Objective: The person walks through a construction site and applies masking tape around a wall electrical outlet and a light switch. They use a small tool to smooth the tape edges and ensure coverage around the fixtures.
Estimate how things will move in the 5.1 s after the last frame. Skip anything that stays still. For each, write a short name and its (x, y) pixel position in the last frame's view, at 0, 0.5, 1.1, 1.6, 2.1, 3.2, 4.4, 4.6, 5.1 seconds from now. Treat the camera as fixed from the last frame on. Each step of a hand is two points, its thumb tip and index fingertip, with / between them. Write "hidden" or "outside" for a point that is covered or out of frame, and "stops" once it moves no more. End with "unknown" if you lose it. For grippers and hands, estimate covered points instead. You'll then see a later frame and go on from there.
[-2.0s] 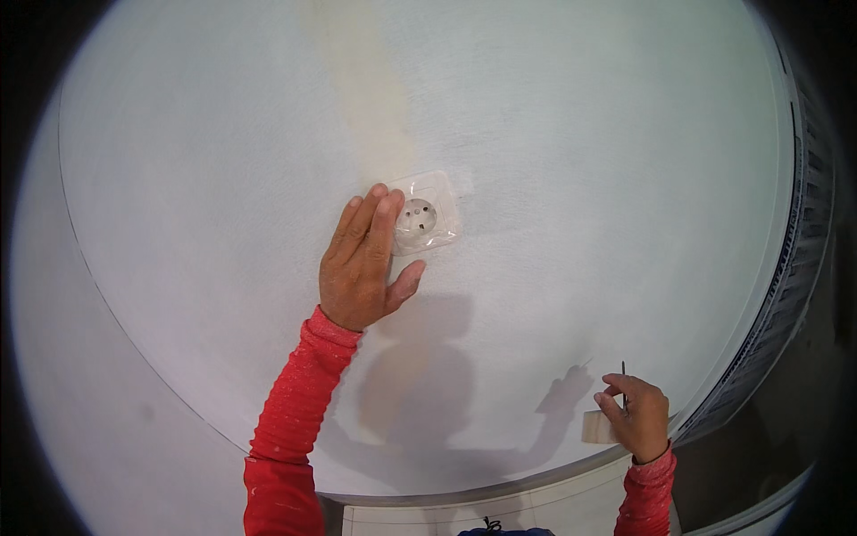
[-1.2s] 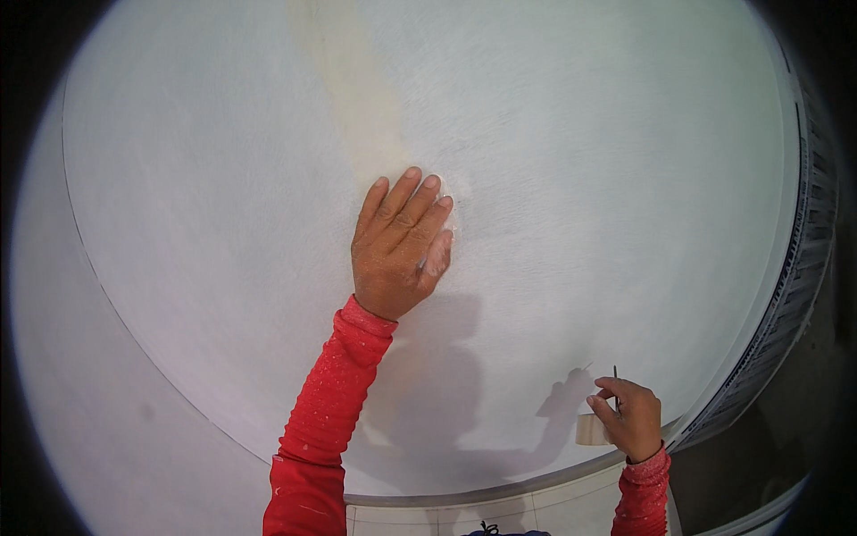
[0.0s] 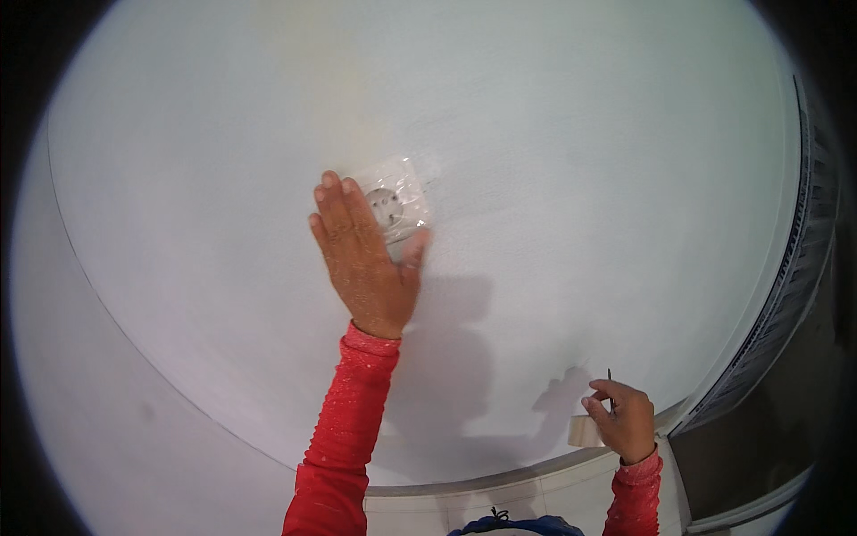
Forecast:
roll of clear tape: (585, 431) (581, 435) (538, 449) (489, 525) outside outside hidden hidden hidden
thin dark metal tool: (611, 386) (603, 401) (555, 483) outside outside hidden hidden hidden hidden
left hand: (430, 228)/(350, 181) (398, 198)/(369, 164) (333, 263)/(322, 242) (501, 442)/(514, 441) outside outside unknown
right hand: (589, 403)/(597, 387) (585, 414)/(593, 404) (539, 433)/(548, 425) (503, 531)/(498, 529) outside outside unknown

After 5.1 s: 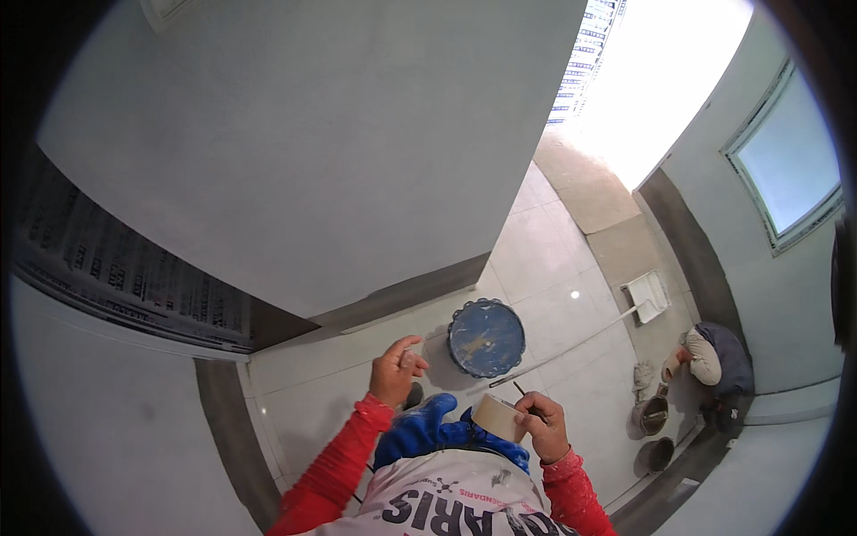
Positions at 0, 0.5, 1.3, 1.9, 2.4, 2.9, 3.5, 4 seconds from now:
roll of clear tape: (499, 418) (519, 433) (574, 476) (578, 489) (572, 490) (581, 502) (598, 504) (598, 505)
thin dark metal tool: (525, 395) (550, 415) (601, 455) (599, 470) (592, 467) (596, 479) (618, 483) (620, 484)
left hand: (421, 355)/(421, 340) (494, 420)/(509, 378) (547, 456)/(567, 425) (551, 465)/(566, 456) (536, 469)/(542, 461) (550, 491)/(546, 491) (576, 488)/(578, 478) (576, 491)/(580, 481)
right hand: (517, 418)/(518, 417) (541, 439)/(541, 438) (595, 479)/(590, 476) (596, 492)/(590, 489) (589, 490)/(584, 486) (604, 498)/(594, 496) (620, 502)/(611, 500) (621, 507)/(611, 502)

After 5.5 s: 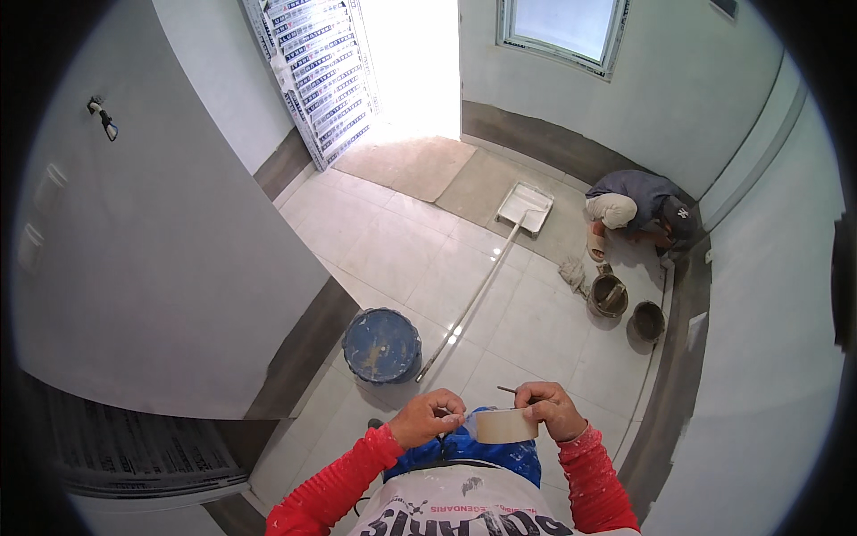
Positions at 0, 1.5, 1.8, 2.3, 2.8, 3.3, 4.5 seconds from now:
roll of clear tape: (506, 426) (520, 419) (525, 427) (536, 419) (536, 414) (530, 413) (508, 420)
thin dark metal tool: (513, 390) (523, 388) (520, 395) (541, 387) (547, 382) (548, 381) (529, 402)
left hand: (460, 419)/(459, 420) (455, 422)/(460, 425) (446, 437)/(454, 439) (449, 409)/(458, 409) (442, 410)/(450, 416) (432, 412)/(447, 429) (448, 405)/(450, 412)
right hand: (529, 414)/(524, 414) (547, 400)/(535, 404) (553, 397)/(539, 405) (566, 401)/(555, 406) (574, 406)/(561, 407) (569, 414)/(557, 412) (535, 441)/(531, 432)

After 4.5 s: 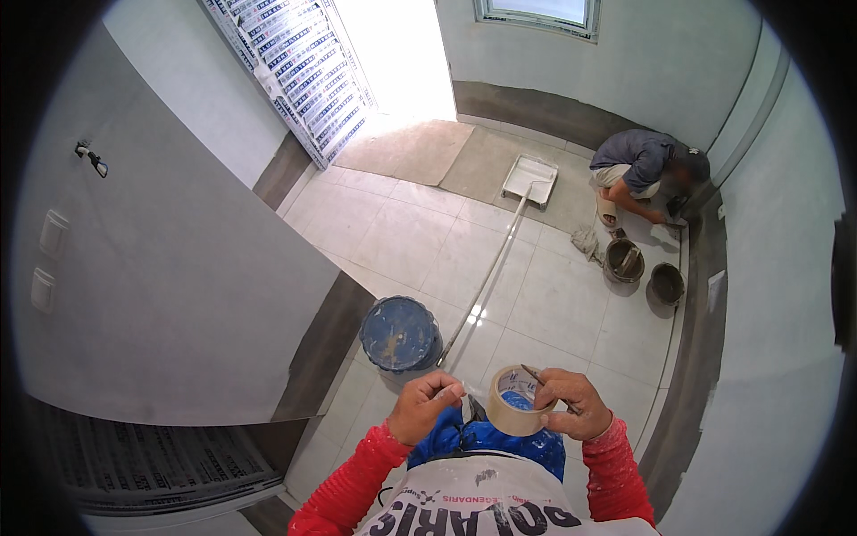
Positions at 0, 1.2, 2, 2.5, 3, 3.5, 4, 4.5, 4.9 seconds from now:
roll of clear tape: (518, 399) (535, 401) (535, 390) (542, 381) (537, 376) (534, 379) (535, 376) (492, 391) (487, 394)
thin dark metal tool: (538, 379) (556, 370) (558, 365) (567, 352) (560, 344) (556, 347) (562, 343) (517, 348) (504, 354)
left hand: (458, 388)/(460, 395) (437, 376)/(439, 373) (471, 371)/(473, 376) (461, 364)/(461, 365) (441, 355)/(452, 362) (470, 370)/(469, 369) (416, 357)/(422, 357) (422, 359)/(442, 347) (421, 375)/(436, 380)
right hand: (547, 421)/(543, 411) (569, 409)/(562, 403) (562, 408)/(560, 397) (574, 392)/(569, 384) (570, 383)/(564, 376) (562, 385)/(559, 378) (562, 384)/(560, 379) (536, 390)/(527, 388) (534, 390)/(523, 389)

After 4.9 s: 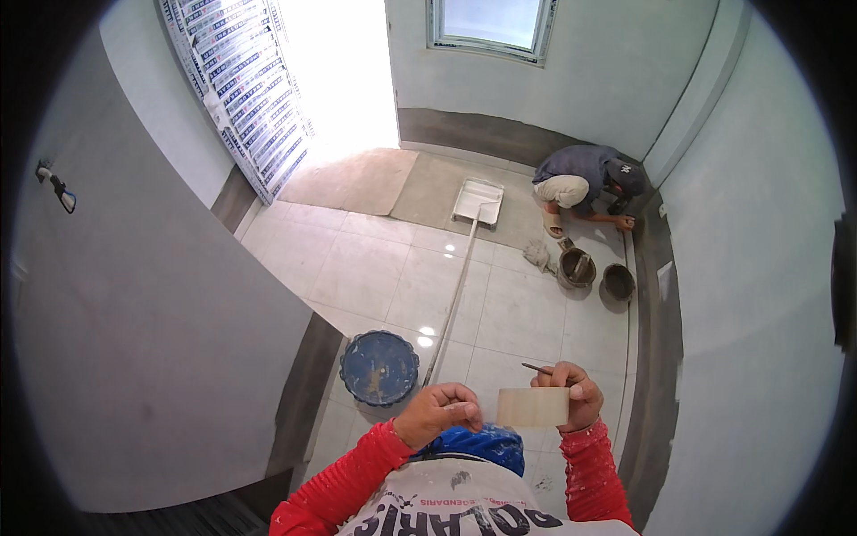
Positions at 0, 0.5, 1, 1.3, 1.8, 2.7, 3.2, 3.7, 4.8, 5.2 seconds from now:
roll of clear tape: (533, 406) (518, 405) (508, 414) (521, 414) (539, 411) (458, 410) (282, 462) (147, 458) hidden hidden
thin dark metal tool: (541, 370) (536, 373) (527, 396) (541, 395) (555, 393) (461, 381) (259, 421) (128, 395) hidden hidden
left hand: (469, 405)/(477, 406) (447, 389)/(450, 391) (449, 395)/(439, 397) (462, 396)/(454, 397) (481, 397)/(473, 398) (404, 429)/(401, 429) (246, 493)/(252, 493) (150, 518)/(156, 522) unknown
right hand: (574, 392)/(562, 394) (546, 400)/(536, 398) (531, 424)/(523, 417) (543, 425)/(535, 417) (558, 421)/(550, 415) (480, 406)/(467, 400) (302, 464)/(267, 445) (161, 413)/(120, 416) unknown

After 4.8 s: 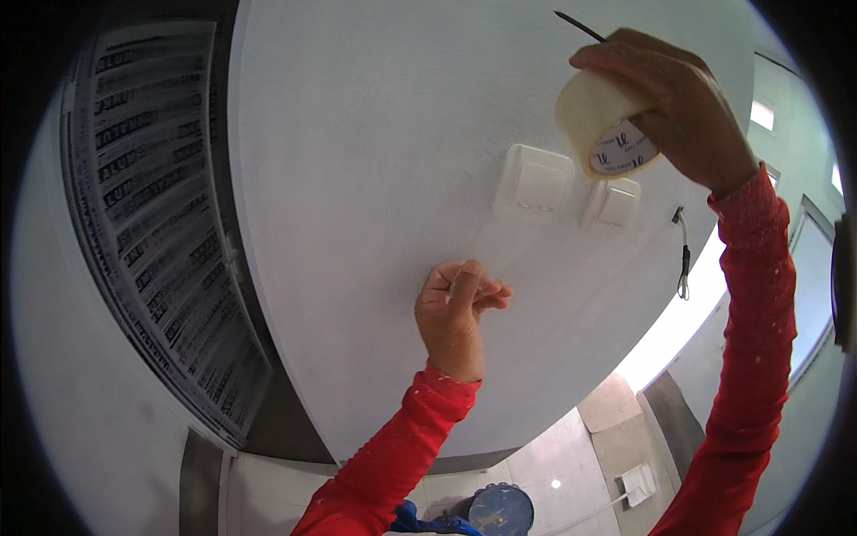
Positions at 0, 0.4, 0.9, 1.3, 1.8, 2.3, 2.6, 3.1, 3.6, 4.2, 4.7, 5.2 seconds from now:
roll of clear tape: (609, 123) (570, 81) (574, 82) (572, 84) (573, 85) (585, 84) (585, 80) (577, 80) (569, 76) (573, 78) (585, 80) (590, 85)
thin dark metal tool: (587, 29) (540, 4) (535, 7) (522, 8) (534, 10) (537, 6) (543, 1) outside outside outside outside (545, 7)
left hand: (470, 262)/(474, 278) (501, 232)/(514, 264) (507, 229)/(526, 263) (509, 230)/(529, 259) (508, 227)/(519, 263) (509, 229)/(523, 258) (509, 226)/(519, 266) (503, 229)/(524, 270) (498, 236)/(512, 277) (506, 233)/(532, 248) (512, 232)/(526, 262) (514, 228)/(524, 268)
right hand: (642, 105)/(586, 64) (583, 54)/(538, 32) (576, 45)/(540, 33) (564, 49)/(538, 36) (570, 50)/(548, 35) (575, 44)/(557, 35) (578, 41)/(560, 31) (569, 39)/(550, 31) (577, 36)/(538, 20) (567, 36)/(538, 25) (610, 57)/(552, 32) (608, 64)/(554, 37)

